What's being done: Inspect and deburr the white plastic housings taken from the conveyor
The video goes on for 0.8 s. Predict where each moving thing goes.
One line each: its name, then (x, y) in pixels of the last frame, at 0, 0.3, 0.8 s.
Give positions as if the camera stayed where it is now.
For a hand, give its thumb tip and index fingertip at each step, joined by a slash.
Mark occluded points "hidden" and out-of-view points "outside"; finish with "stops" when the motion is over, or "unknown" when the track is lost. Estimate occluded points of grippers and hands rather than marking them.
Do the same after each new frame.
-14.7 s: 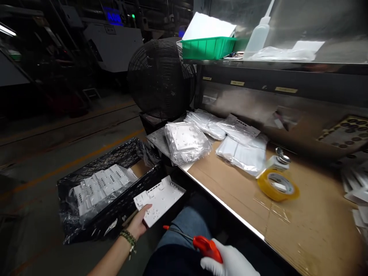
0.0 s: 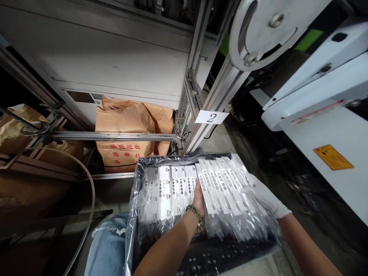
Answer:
left hand: (202, 180)/(209, 185) (212, 184)/(213, 185) (213, 187)/(208, 178)

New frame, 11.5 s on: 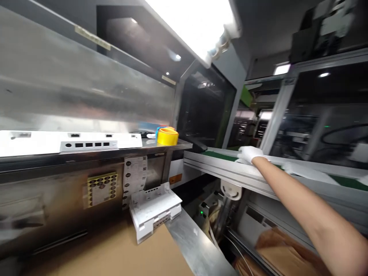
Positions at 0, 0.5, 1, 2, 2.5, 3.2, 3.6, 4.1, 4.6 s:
white plastic housing: (243, 159) (249, 208) hidden hidden hidden hidden hidden hidden hidden

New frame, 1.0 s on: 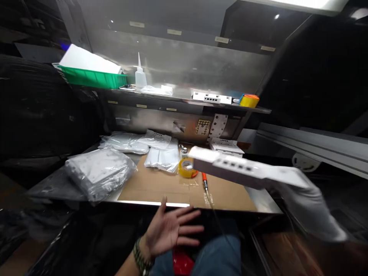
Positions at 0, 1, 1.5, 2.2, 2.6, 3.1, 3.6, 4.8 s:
white plastic housing: (236, 167) (168, 176) (177, 174) (175, 170) (167, 175) (174, 177) (182, 176) (140, 176)
left hand: (169, 197)/(195, 210) (141, 164)/(154, 162) (147, 161)/(163, 160) (140, 168)/(154, 163) (129, 175)/(143, 168) (154, 171)/(153, 173) (155, 172)/(158, 172) (117, 171)/(124, 162)
right hand: (262, 185)/(258, 177) (195, 175)/(195, 169) (195, 173)/(194, 168) (205, 174)/(199, 170) (198, 177)/(193, 171) (193, 183)/(193, 178) (197, 184)/(198, 181) (184, 149)/(184, 151)

